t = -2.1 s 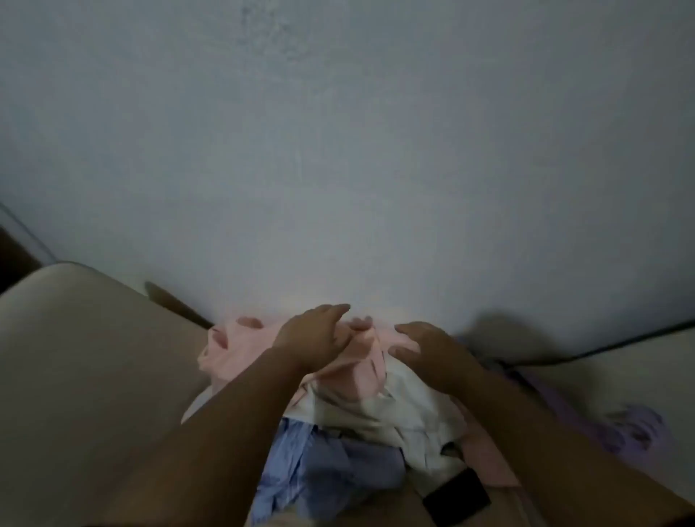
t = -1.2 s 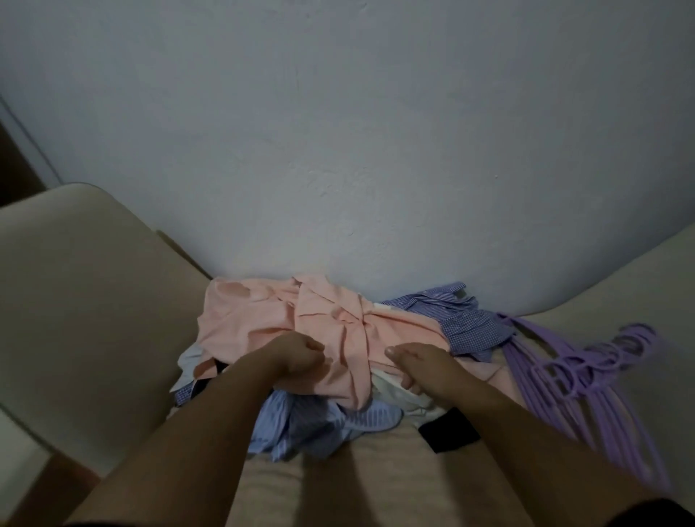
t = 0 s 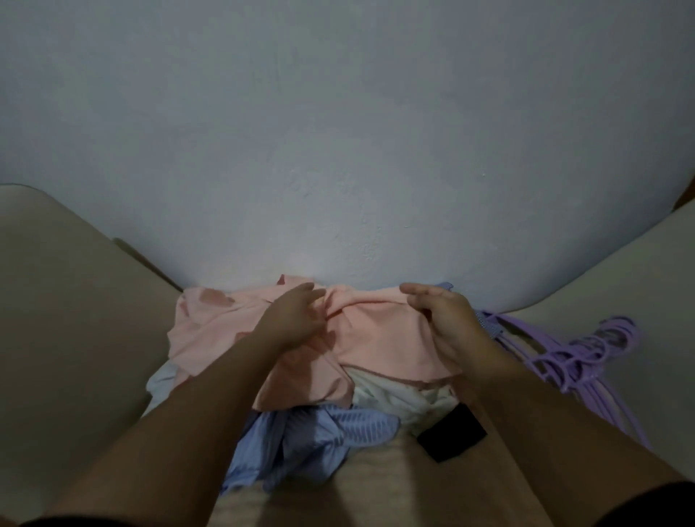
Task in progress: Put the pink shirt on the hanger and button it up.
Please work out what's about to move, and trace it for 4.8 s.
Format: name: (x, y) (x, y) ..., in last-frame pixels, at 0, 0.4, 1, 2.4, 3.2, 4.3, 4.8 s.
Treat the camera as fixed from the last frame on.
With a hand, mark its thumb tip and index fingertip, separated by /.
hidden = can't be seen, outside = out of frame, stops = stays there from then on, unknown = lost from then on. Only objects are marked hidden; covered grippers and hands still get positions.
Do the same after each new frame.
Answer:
pink button-up shirt: (337, 342) (361, 331) (414, 366) (445, 401) (448, 409) (444, 381) (514, 338)
left hand: (325, 314)/(325, 286) (365, 253)/(362, 270) (420, 272)/(409, 293) (462, 196)/(456, 237) (464, 197)/(407, 154) (437, 208)/(457, 175) (418, 252)/(417, 208)
right hand: (408, 303)/(397, 292) (427, 238)/(428, 211) (516, 219)/(503, 219) (523, 301)/(538, 211) (495, 115)/(515, 132) (487, 79)/(457, 39) outside

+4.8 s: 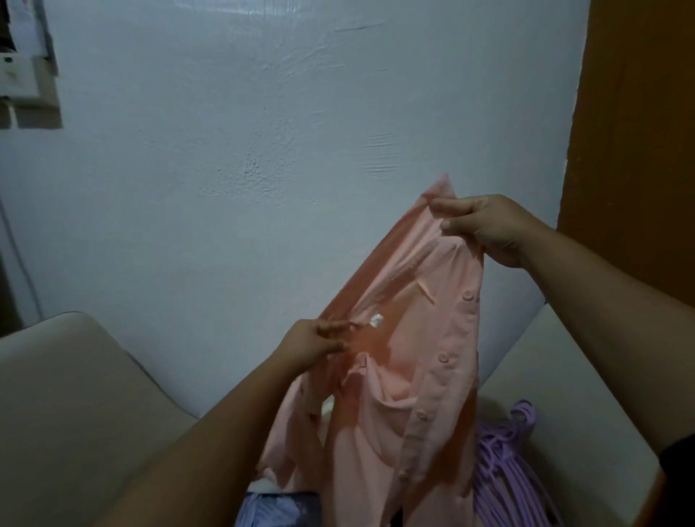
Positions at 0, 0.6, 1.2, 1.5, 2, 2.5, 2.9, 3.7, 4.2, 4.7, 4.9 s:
pink button-up shirt: (386, 386) (382, 400) (356, 396) (368, 348) (376, 473) outside outside outside stops
purple plastic hanger: hidden hidden hidden hidden hidden hidden hidden (501, 461) (505, 455) (471, 441) (477, 435)
left hand: (346, 346)/(347, 321) (283, 331)/(304, 340) (249, 271)/(272, 228) (239, 149)/(262, 92) (262, 370)/(286, 345) (297, 431)/(296, 426) (351, 427)/(349, 407) (385, 506)/(366, 471) (387, 496)/(368, 451) (351, 473)/(329, 432) (330, 472)/(309, 440)
right hand: (441, 232)/(430, 207) (498, 272)/(485, 247) (498, 263)/(492, 219) (541, 174)/(552, 127) (453, 380)/(453, 348) (414, 448)/(420, 420) (455, 467)/(464, 445) (450, 524)/(498, 489) (507, 496)/(517, 466) (465, 505)/(488, 440) (455, 482)/(493, 437)

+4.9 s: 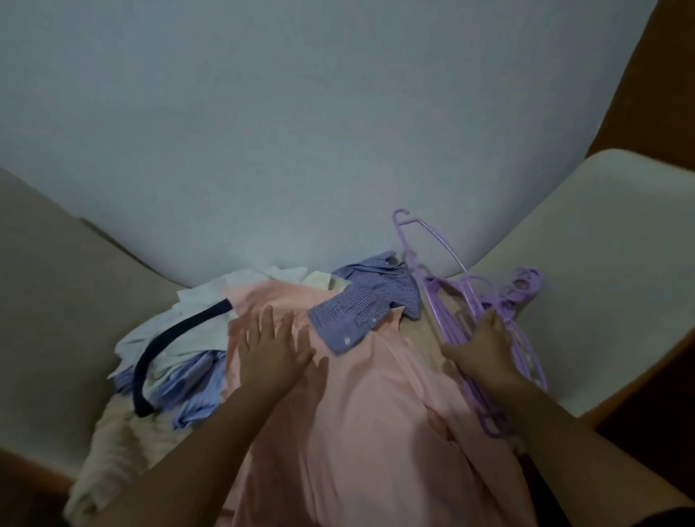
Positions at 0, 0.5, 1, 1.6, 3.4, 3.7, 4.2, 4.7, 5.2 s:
pink button-up shirt: (364, 418) (364, 418) (348, 431) (319, 424) (338, 429) (346, 418) (340, 419) (331, 420) (329, 413)
purple plastic hanger: (472, 304) (408, 330) (380, 335) (304, 328) (304, 323) (307, 319) (323, 311) stops
left hand: (310, 336)/(289, 307) (279, 331)/(253, 309) (277, 322)/(278, 296) (259, 354)/(260, 321) (298, 362)/(268, 308) (303, 355)/(270, 309) (304, 365)/(281, 329) (309, 353)/(287, 357) (315, 318)/(321, 325)
right hand: (442, 347)/(490, 307) (441, 384)/(431, 317) (412, 384)/(401, 319) (324, 378)/(320, 316) (400, 335)/(398, 333) (396, 297)/(389, 285) (358, 363)/(353, 347) (343, 354)/(340, 340) (324, 330)/(318, 325)

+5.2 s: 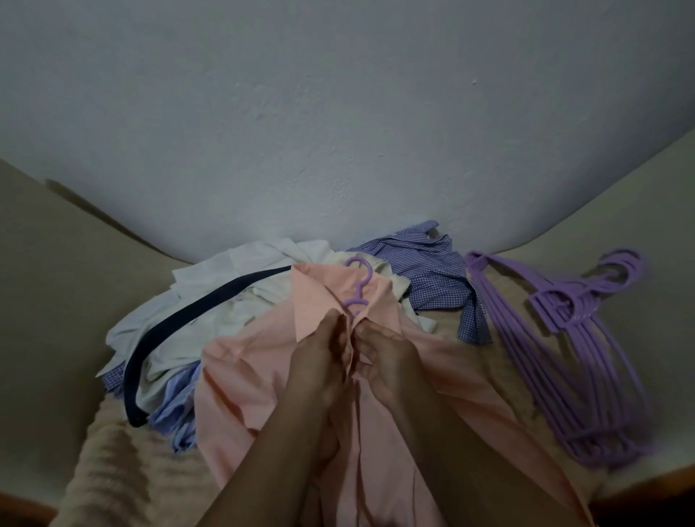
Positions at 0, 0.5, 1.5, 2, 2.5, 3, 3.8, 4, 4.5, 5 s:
pink button-up shirt: (353, 407) (356, 413) (352, 413) (354, 412) (371, 432) (361, 426) (366, 435) (363, 437) stops
left hand: (341, 314)/(349, 324) (354, 331)/(367, 336) (353, 326)/(360, 332) (352, 321)/(354, 325) (367, 384)/(365, 367) (343, 367)/(349, 392) (368, 394)/(370, 391) (357, 394)/(368, 404) (355, 383)/(367, 399) (356, 385)/(365, 391)
right hand: (352, 330)/(345, 325) (363, 321)/(358, 318) (357, 331)/(348, 320) (369, 313)/(354, 309) (391, 375)/(377, 364) (371, 359)/(373, 349) (374, 393)/(362, 397) (366, 389)/(354, 402) (366, 387)/(364, 392) (366, 386)/(363, 384)

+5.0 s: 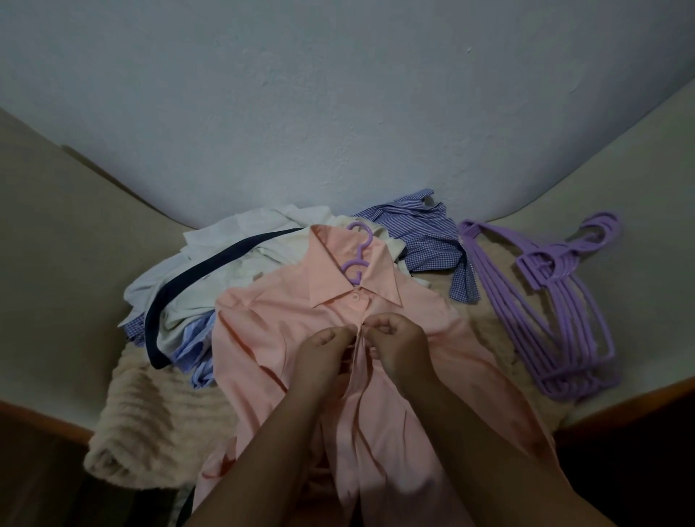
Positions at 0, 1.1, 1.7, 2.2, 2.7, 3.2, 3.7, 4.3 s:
pink button-up shirt: (362, 375) (363, 381) (365, 380) (366, 382) (367, 392) (369, 394) (365, 387) (359, 388)
left hand: (355, 328)/(363, 334) (358, 334)/(361, 339) (365, 328)/(368, 336) (353, 331)/(351, 335) (349, 385)/(347, 383) (357, 395)/(351, 411) (345, 388)/(353, 403) (351, 406)/(344, 389)
right hand: (364, 330)/(362, 326) (366, 326)/(361, 321) (376, 323)/(370, 316) (393, 329)/(389, 314) (433, 354)/(436, 333) (415, 406)/(405, 402) (378, 394)/(370, 390) (369, 391)/(368, 404)

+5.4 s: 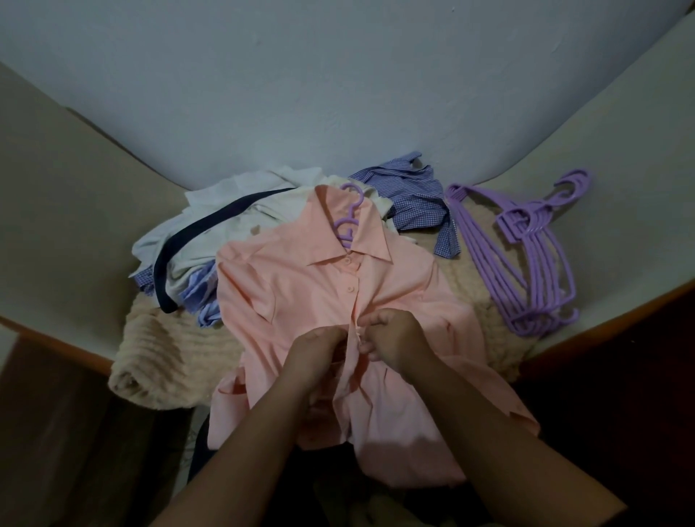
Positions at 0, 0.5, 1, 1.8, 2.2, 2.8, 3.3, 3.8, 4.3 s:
pink button-up shirt: (355, 337) (354, 339) (351, 334) (346, 324) (343, 302) (335, 261) (340, 265) (346, 269) (348, 271)
purple plastic hanger: (345, 229) (345, 229) (345, 229) (346, 233) (334, 204) (326, 154) stops
left hand: (344, 334)/(362, 335) (354, 342)/(355, 342) (349, 316)/(354, 318) (305, 270)/(304, 240) (300, 256)/(300, 246) (279, 217)/(278, 219) (358, 271)/(360, 266) (362, 299)/(351, 288) (367, 286)/(350, 280)
right hand: (370, 329)/(357, 327) (355, 325)/(348, 329) (360, 311)/(352, 308) (374, 245)/(382, 234) (360, 213)/(363, 207) (364, 180)/(362, 161) (382, 264)/(382, 251) (367, 287)/(373, 273) (379, 278)/(381, 270)

